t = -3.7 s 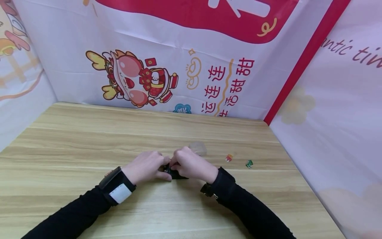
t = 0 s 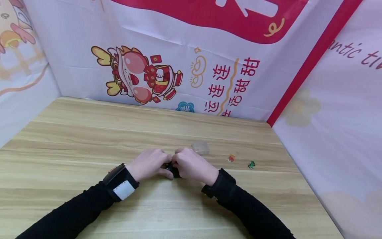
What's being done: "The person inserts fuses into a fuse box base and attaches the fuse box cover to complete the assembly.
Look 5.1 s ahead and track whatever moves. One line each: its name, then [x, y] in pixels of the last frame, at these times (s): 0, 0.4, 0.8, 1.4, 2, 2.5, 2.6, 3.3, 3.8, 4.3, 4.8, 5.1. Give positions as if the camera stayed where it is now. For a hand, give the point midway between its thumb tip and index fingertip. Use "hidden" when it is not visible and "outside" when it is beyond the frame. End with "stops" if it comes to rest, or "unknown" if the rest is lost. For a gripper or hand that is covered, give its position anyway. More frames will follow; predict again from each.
right hand: [172, 165] [174, 166] [173, 167] [173, 167] [171, 166] [172, 166] [172, 166] [172, 166] [171, 165] [179, 156] [192, 147] [203, 143]

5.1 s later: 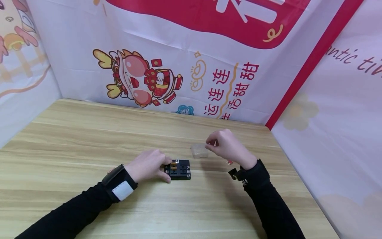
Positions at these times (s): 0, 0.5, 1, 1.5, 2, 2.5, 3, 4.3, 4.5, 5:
right hand: [203, 146] [214, 148] [224, 153] [226, 155] [226, 159] stops

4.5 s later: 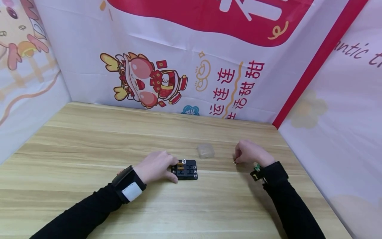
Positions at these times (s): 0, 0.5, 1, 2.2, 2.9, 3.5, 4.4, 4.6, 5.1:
right hand: [234, 160] [233, 160] [232, 161] [230, 163] [232, 163] [230, 164] [229, 162] [228, 161] [226, 157]

